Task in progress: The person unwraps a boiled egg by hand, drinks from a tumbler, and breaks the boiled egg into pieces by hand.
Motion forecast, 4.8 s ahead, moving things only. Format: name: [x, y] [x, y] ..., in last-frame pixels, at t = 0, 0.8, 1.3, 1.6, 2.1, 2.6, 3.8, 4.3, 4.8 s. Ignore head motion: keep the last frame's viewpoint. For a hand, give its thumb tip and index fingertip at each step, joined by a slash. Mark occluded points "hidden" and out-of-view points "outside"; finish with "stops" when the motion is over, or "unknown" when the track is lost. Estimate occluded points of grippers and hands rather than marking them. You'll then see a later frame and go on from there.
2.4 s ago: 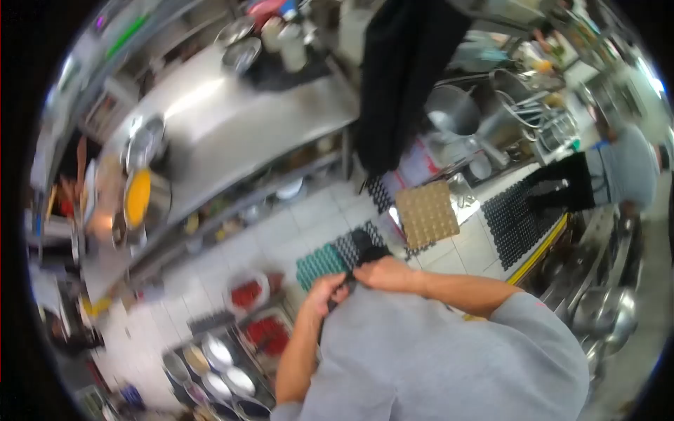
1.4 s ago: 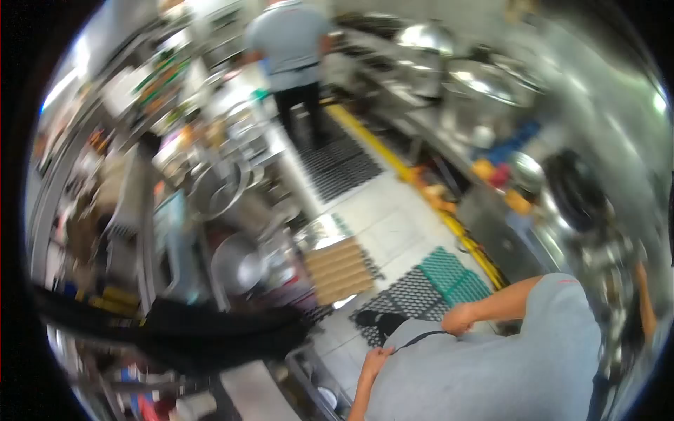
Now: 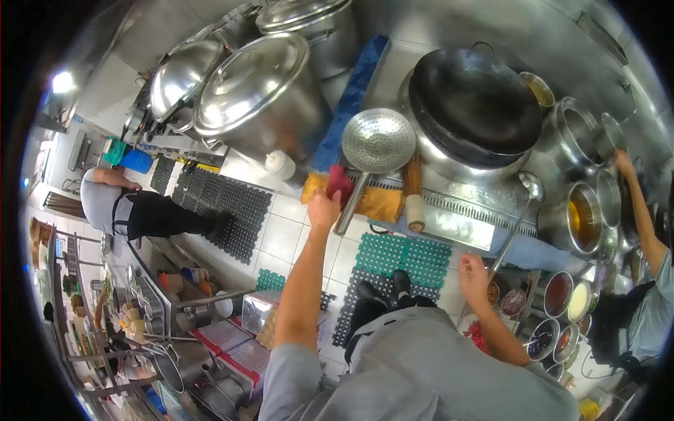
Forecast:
red cloth: [339, 184] [277, 156] [306, 164] [334, 182] [460, 203] [514, 159] [516, 143] [495, 141] [483, 137]
long steel ladle: [514, 229] [514, 229] [514, 229] [514, 229] [514, 229] [549, 209] [581, 148] [605, 154] [570, 157]
left hand: [337, 193]/[325, 188] [307, 189]/[302, 174] [316, 190]/[322, 174] [336, 195]/[336, 181] [439, 220]/[437, 199] [484, 164]/[489, 147] [493, 161]/[497, 144] [479, 161]/[479, 143] [472, 154]/[473, 136]
right hand: [461, 264]/[462, 257] [327, 177]/[328, 166] [357, 190]/[362, 177] [359, 216]/[360, 199] [477, 234]/[488, 219] [533, 255]/[533, 257] [595, 147]/[593, 150] [626, 171]/[615, 162] [608, 195]/[591, 180]

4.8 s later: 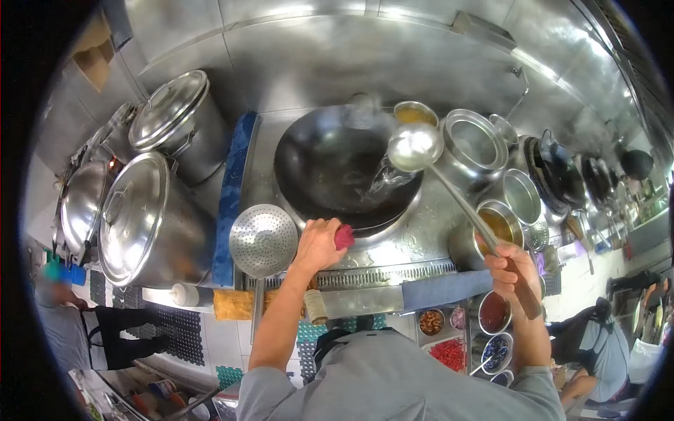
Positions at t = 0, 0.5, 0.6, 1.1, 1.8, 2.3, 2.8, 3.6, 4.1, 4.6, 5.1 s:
red cloth: [343, 237] [298, 252] [243, 276] [225, 297] [239, 304] [266, 296] [303, 284] hidden hidden hidden hidden
long steel ladle: [458, 200] [489, 193] [466, 232] [442, 270] [442, 270] [442, 270] [442, 270] [442, 270] hidden hidden hidden
bamboo wok brush: [314, 300] [314, 300] [314, 300] [314, 300] [380, 297] [412, 282] [436, 270] [436, 270] hidden hidden hidden
left hand: [344, 247]/[339, 229] [308, 261]/[298, 243] [258, 278]/[244, 271] [238, 298]/[224, 292] [252, 305]/[236, 295] unknown
right hand: [506, 249]/[481, 237] [471, 269]/[485, 248] [451, 304]/[464, 288] [417, 315]/[430, 296] [374, 337]/[396, 315] unknown

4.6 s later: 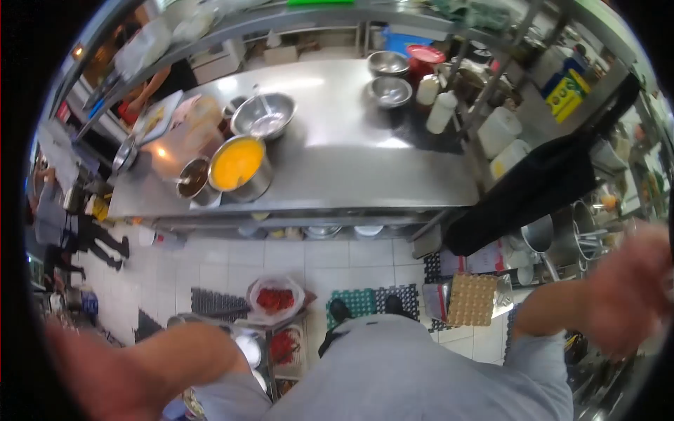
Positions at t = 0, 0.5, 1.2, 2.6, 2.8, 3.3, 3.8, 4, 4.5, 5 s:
white boiled egg: hidden hidden hidden [197, 15] hidden hidden hidden hidden hidden outside

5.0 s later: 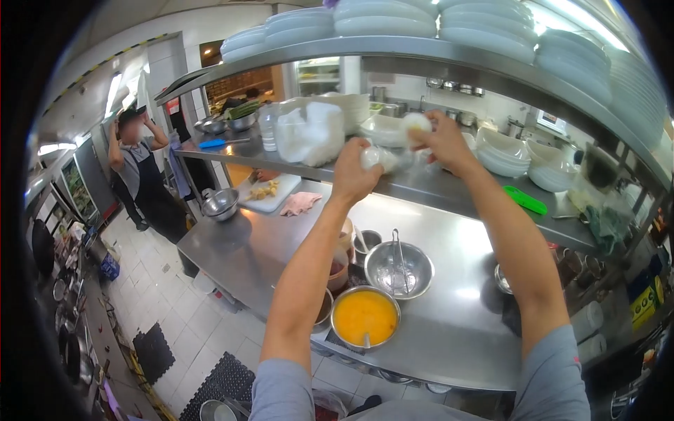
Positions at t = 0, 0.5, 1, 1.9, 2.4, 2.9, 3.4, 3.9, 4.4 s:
small clear plastic bag: [379, 159] [364, 143] [370, 157] [394, 154] stops
white boiled egg: [415, 127] [439, 166] [509, 264] [549, 418] outside outside outside stops
left hand: [384, 166]/[372, 145] [378, 156]/[351, 140] [368, 163]/[355, 146] outside/[544, 404] outside outside outside outside outside
right hand: [412, 133]/[422, 120] [442, 167]/[438, 156] [519, 268]/[503, 255] outside/[564, 417] outside outside outside outside outside

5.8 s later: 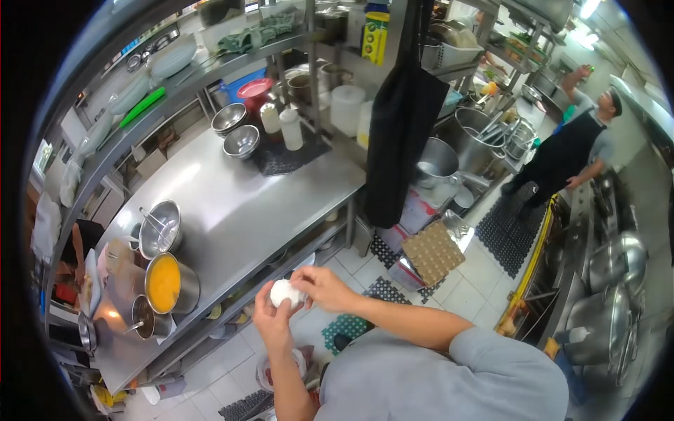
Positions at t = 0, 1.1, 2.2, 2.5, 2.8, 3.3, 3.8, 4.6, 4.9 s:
white boiled egg: [284, 295] [272, 234] outside outside outside outside outside outside hidden
thin white egg wrapper: hidden [281, 222] outside outside outside outside outside hidden hidden
left hand: [287, 299]/[274, 282] [278, 236]/[261, 231] outside outside outside outside outside unknown
right hand: [295, 281]/[293, 281] [275, 217]/[273, 223] outside outside outside outside outside outside outside

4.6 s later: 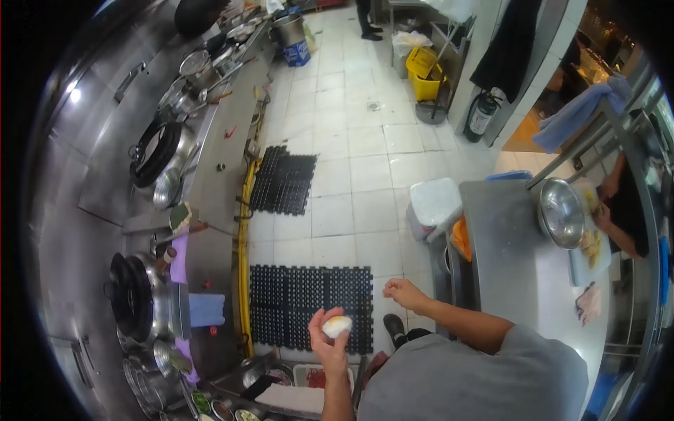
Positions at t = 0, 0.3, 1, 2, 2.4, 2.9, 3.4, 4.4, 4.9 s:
white boiled egg: [337, 326] [340, 301] [340, 152] [431, 95] [407, 90] [406, 111] [299, 269] [392, 382] [457, 388]
left hand: [345, 331]/[321, 311] [343, 302]/[328, 285] [332, 141]/[343, 142] [426, 95]/[435, 91] [406, 89]/[414, 95] [407, 103]/[418, 114] [312, 265]/[310, 284] [405, 385]/[392, 392] [466, 389]/[455, 396]
right hand: [382, 289]/[382, 294] [398, 264]/[392, 264] [401, 167]/[396, 178] [434, 94]/[435, 99] [408, 92]/[413, 96] [379, 106]/[396, 115] [121, 157]/[115, 161] [341, 391]/[347, 391] [443, 413]/[446, 414]

